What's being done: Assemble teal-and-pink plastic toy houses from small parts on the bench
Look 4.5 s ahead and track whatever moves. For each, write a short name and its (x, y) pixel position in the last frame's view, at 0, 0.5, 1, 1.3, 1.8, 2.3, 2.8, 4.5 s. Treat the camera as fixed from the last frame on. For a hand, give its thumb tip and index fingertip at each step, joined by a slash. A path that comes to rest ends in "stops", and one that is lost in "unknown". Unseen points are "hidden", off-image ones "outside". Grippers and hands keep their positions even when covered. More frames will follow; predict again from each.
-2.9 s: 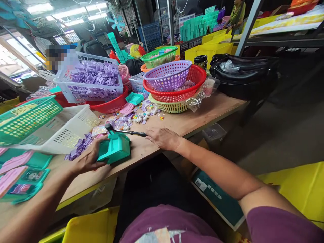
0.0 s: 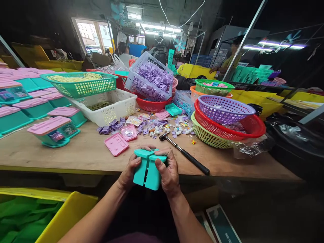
teal plastic toy house body: (149, 169) (154, 167) (157, 156) (156, 150) (150, 149) (151, 151) (156, 154) (155, 151)
left hand: (142, 157)/(149, 151) (149, 156)/(154, 150) (152, 142)/(159, 143) (160, 162)/(148, 138) (158, 159)/(153, 143) (155, 155)/(151, 141) (154, 170)/(154, 143) (155, 151)/(148, 140)

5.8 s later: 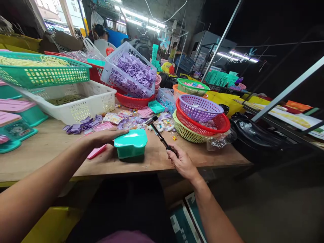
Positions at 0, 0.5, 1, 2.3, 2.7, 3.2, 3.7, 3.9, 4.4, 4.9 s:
teal plastic toy house body: (131, 144) (133, 148) (132, 152) (137, 149) (137, 151) (138, 151) (138, 150) (136, 147) (140, 145) (122, 155)
small black-handled hammer: (163, 140) (163, 147) (163, 148) (143, 145) (147, 144) (168, 168) (154, 157) (173, 152) (176, 157) (176, 157)
left hand: (130, 129)/(130, 136) (130, 148)/(133, 135) (128, 155)/(128, 132) (134, 158)/(132, 140) (131, 156)/(132, 141) (132, 155)/(133, 143) (131, 156)/(133, 142) (133, 148)/(134, 142) (134, 144)/(140, 139) (103, 167)/(125, 151)
right hand: (168, 151)/(165, 147) (170, 158)/(167, 152) (171, 160)/(167, 151) (154, 155)/(150, 144) (159, 156)/(154, 144) (180, 186)/(174, 171) (166, 169)/(161, 157) (180, 160)/(178, 152) (148, 153)/(149, 135) (146, 157)/(145, 149)

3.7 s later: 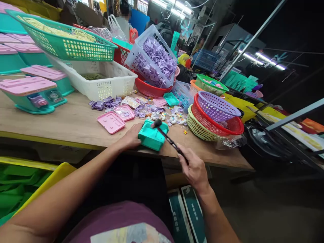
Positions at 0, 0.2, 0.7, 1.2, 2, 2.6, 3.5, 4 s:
teal plastic toy house body: (153, 135) (153, 131) (158, 129) (144, 134) (153, 140) (151, 129) (162, 131) (159, 133)
small black-handled hammer: (171, 142) (184, 142) (189, 147) stops
left hand: (146, 138)/(148, 127) (151, 131)/(151, 127) (155, 127)/(158, 124) (130, 141)/(144, 133) (152, 160)/(156, 123) (145, 148)/(147, 108) (167, 140)/(162, 119) (159, 148)/(157, 118)
right hand: (179, 155)/(176, 144) (190, 151)/(188, 144) (167, 138)/(167, 122) (165, 140)/(164, 133) (135, 148)/(153, 121) (143, 142)/(151, 115) (157, 137)/(160, 116) (157, 136)/(165, 120)

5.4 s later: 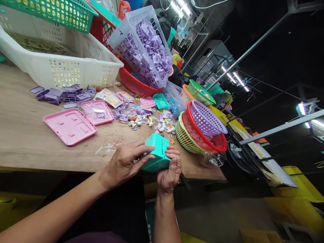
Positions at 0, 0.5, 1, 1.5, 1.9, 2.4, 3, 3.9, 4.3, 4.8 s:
teal plastic toy house body: (156, 153) (154, 152) (152, 151) (149, 145) (159, 151) (160, 152) (157, 152) (156, 155) (139, 151) (147, 144)
small black-handled hammer: (183, 179) (183, 179) (183, 179) (183, 179) (183, 179) (183, 179) (183, 179) (183, 179) (183, 179) (171, 154)
left hand: (152, 156)/(157, 150) (151, 150)/(154, 145) (151, 144)/(153, 140) (154, 159)/(140, 128) (157, 162)/(153, 139) (159, 164)/(155, 137) (161, 159)/(153, 136) (150, 172)/(148, 132) (136, 157)/(132, 128) (141, 143)/(139, 127)
right hand: (175, 159)/(165, 159) (171, 154)/(163, 153) (170, 150)/(162, 149) (159, 146)/(154, 134) (170, 147)/(160, 133) (173, 142)/(155, 139) (162, 148)/(150, 137) (176, 144)/(157, 136) (167, 142)/(153, 126) (167, 150)/(171, 145)

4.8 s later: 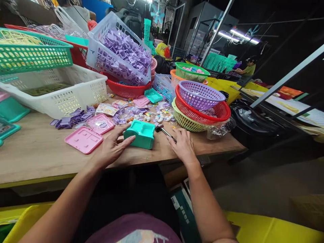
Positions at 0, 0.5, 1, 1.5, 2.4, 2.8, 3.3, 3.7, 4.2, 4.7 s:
teal plastic toy house body: (140, 134) (141, 135) (140, 134) (143, 133) (142, 130) (141, 130) (143, 130) (142, 143) (139, 145) (126, 142)
small black-handled hammer: (172, 138) (174, 142) (169, 133) (149, 121) (165, 137) (167, 138) (166, 116) (173, 139) (179, 144) (179, 144)
left hand: (134, 135)/(132, 124) (131, 133)/(132, 129) (132, 133)/(133, 129) (133, 139)/(130, 137) (133, 138)/(131, 138) (132, 138)/(130, 138) (132, 137)/(131, 138) (123, 147)/(125, 134) (128, 132)/(134, 129) (127, 147)/(125, 146)
right hand: (166, 136)/(170, 131) (181, 147)/(176, 150) (174, 135)/(171, 140) (153, 127)/(154, 131) (172, 143)/(170, 147) (176, 144)/(173, 146) (171, 121)/(169, 124) (179, 139)/(178, 137) (157, 130)/(145, 129) (136, 125)/(134, 127)

